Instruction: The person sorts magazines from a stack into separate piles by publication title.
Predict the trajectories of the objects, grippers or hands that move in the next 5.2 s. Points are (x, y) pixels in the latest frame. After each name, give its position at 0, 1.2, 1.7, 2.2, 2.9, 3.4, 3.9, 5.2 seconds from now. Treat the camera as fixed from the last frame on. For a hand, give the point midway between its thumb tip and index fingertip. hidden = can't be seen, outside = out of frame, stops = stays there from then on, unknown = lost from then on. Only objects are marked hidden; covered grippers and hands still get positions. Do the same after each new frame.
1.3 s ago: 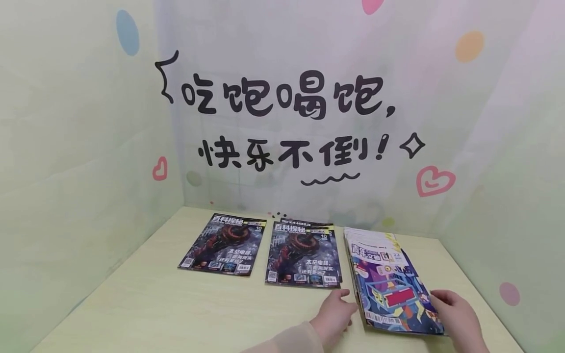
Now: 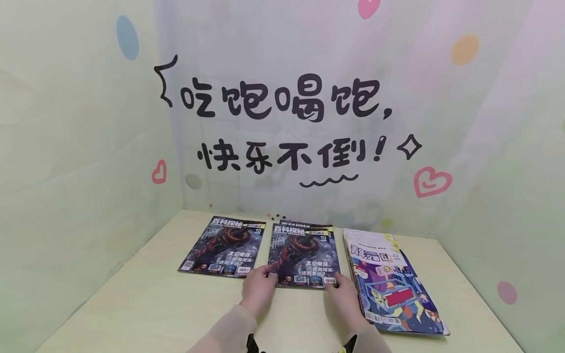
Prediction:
dark 百科探秘 science magazine: (303, 256) (302, 257) (302, 259) (302, 260) (303, 261) (302, 262) (302, 260) (246, 249)
left hand: (264, 268) (259, 278) (255, 276) (257, 278) (256, 275) (255, 275) (255, 275) (196, 268)
right hand: (322, 278) (324, 284) (324, 282) (328, 279) (326, 282) (326, 287) (325, 286) (268, 267)

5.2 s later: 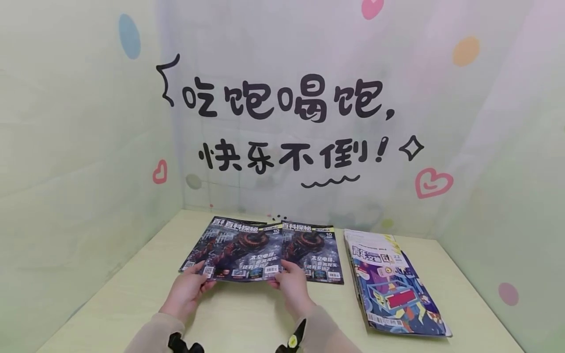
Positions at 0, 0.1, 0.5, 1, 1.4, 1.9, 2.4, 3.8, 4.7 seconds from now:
dark 百科探秘 science magazine: (248, 250) (240, 250) (228, 255) (222, 254) stops
left hand: (197, 268) (190, 268) (177, 270) (168, 273) (167, 268) (215, 258) (254, 263) (269, 269) (261, 273)
right hand: (270, 268) (263, 267) (247, 274) (240, 278) (242, 281) (267, 276) (302, 269) (321, 275) (323, 278)

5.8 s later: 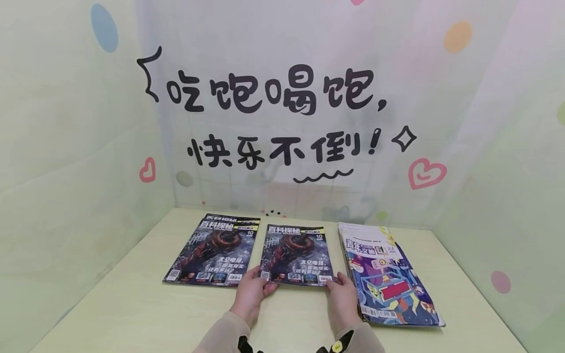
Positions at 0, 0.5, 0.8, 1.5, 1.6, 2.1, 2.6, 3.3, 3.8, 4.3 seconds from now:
dark 百科探秘 science magazine: (296, 255) (296, 256) (296, 256) (296, 255) (296, 255) (287, 248) (256, 246) (221, 253) (215, 261) (211, 264)
left hand: (253, 273) (253, 271) (253, 270) (253, 270) (253, 270) (241, 265) (208, 265) (169, 274) (162, 276) (159, 278)
right hand: (324, 274) (321, 276) (321, 278) (321, 278) (321, 278) (311, 273) (279, 268) (242, 273) (233, 282) (228, 285)

